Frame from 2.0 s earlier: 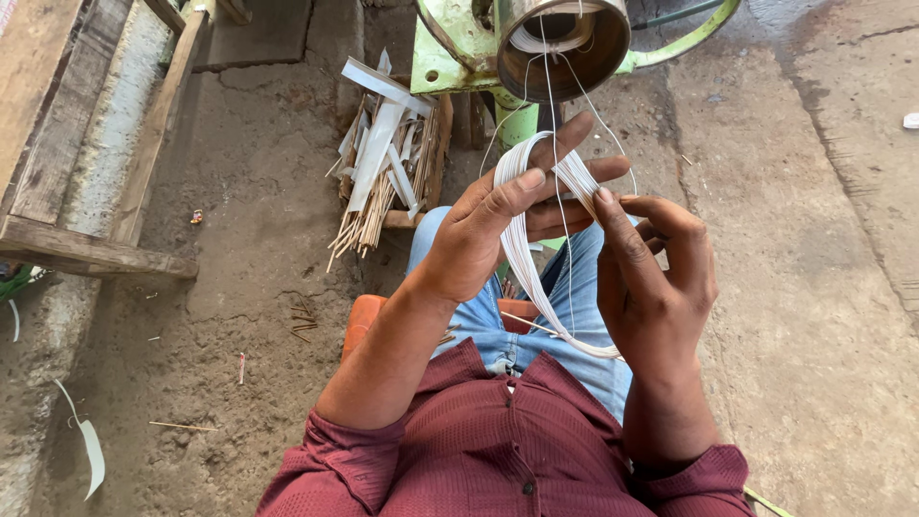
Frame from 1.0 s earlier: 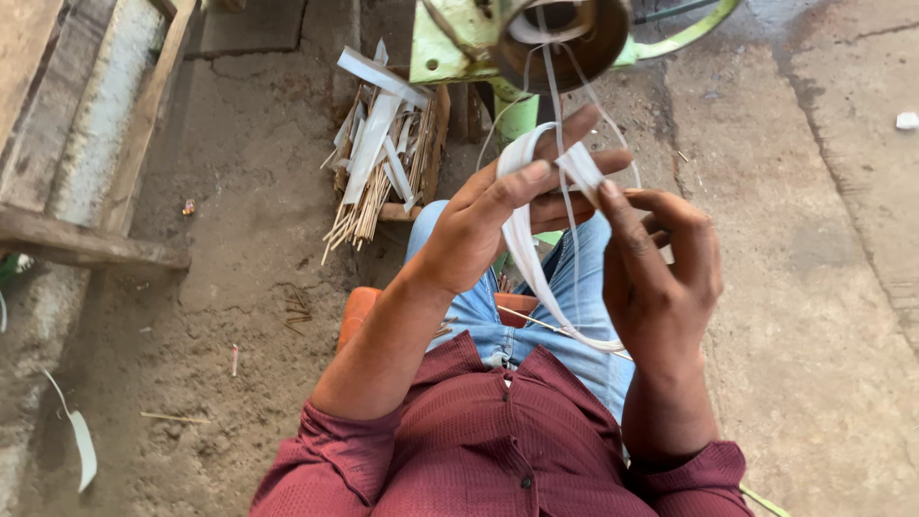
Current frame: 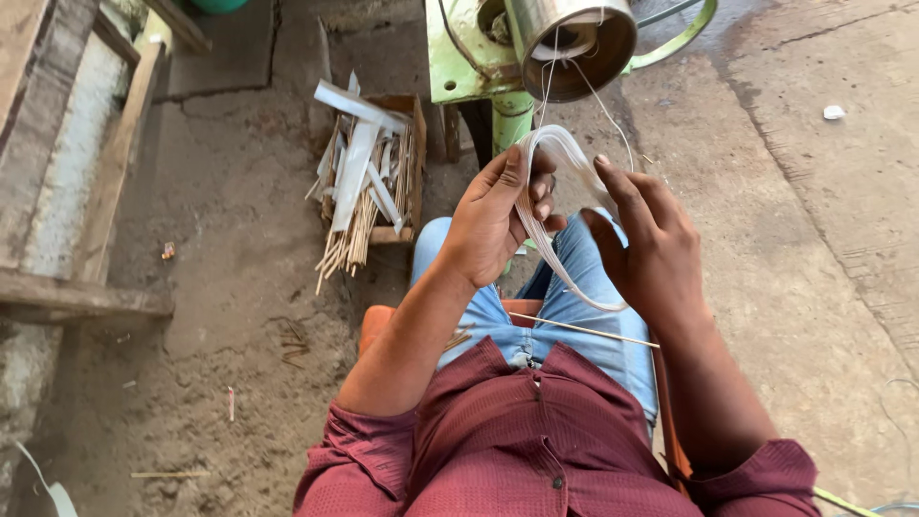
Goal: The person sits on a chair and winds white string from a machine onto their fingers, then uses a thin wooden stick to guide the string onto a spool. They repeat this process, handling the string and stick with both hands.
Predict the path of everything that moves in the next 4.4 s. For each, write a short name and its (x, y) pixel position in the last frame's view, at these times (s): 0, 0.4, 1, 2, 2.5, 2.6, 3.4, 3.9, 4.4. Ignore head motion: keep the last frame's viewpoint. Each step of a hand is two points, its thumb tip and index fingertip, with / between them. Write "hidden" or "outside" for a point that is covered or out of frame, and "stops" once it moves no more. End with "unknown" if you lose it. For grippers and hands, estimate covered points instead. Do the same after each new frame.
coil of white string: (536, 233) (538, 251) (543, 233) (552, 225) (535, 211) (530, 203) (536, 211) stops
left hand: (514, 153)/(550, 167) (528, 159)/(564, 178) (544, 155)/(583, 167) (554, 155)/(589, 135) (539, 123)/(579, 95) (534, 114)/(573, 88) (543, 135)/(574, 98) (527, 144)/(548, 102) (528, 145)/(547, 111)
right hand: (590, 210)/(600, 165) (611, 168)/(611, 145) (603, 174)/(597, 175) (602, 142)/(596, 172) (604, 163)/(621, 141) (595, 182)/(613, 140) (596, 190)/(606, 159) (668, 199)/(679, 196) (647, 211)/(664, 200)

